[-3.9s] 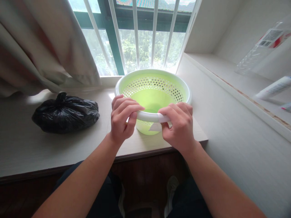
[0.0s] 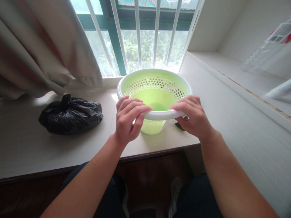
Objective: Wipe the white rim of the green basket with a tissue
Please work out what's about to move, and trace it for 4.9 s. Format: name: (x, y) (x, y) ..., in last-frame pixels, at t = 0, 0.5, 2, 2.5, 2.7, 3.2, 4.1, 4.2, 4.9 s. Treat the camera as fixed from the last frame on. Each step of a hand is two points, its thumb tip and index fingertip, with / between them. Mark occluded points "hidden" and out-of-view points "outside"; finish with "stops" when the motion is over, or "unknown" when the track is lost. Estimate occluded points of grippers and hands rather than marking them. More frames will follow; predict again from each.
white tissue: (170, 122) (170, 122) (167, 125) (166, 125) (165, 126) (164, 127) stops
left hand: (142, 113)/(150, 111) (142, 113)/(151, 111) (141, 114)/(150, 111) (140, 114)/(149, 111) (140, 115)/(149, 112) (139, 113)/(147, 112) (136, 113)/(144, 112) stops
right hand: (173, 113)/(172, 112) (173, 112)/(172, 112) (175, 115)/(171, 114) (175, 116)/(171, 115) (174, 117)/(170, 116) (173, 118)/(168, 116) (171, 119)/(166, 118) stops

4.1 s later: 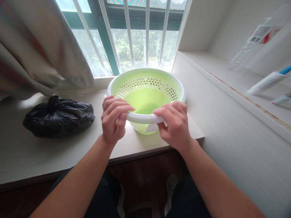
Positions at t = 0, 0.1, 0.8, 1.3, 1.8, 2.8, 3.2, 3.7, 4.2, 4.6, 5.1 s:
white tissue: (152, 127) (152, 127) (152, 127) (153, 126) (154, 125) (155, 124) (155, 124) (157, 123) stops
right hand: (161, 118)/(155, 117) (160, 118)/(155, 117) (160, 118)/(154, 117) (160, 117)/(156, 116) (161, 116)/(157, 116) (161, 114)/(158, 113) (161, 113)/(159, 113) (163, 113)/(159, 112) (165, 113)/(159, 113) (167, 116)/(159, 115) (166, 117)/(159, 114)

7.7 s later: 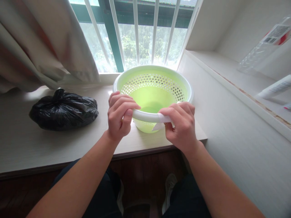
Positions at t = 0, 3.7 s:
green plastic basket with white rim: (152, 97) (135, 118)
white tissue: (159, 126) (142, 140)
left hand: (130, 110)/(139, 111) outside/(90, 200)
right hand: (169, 118)/(161, 116) (149, 130)/(139, 129)

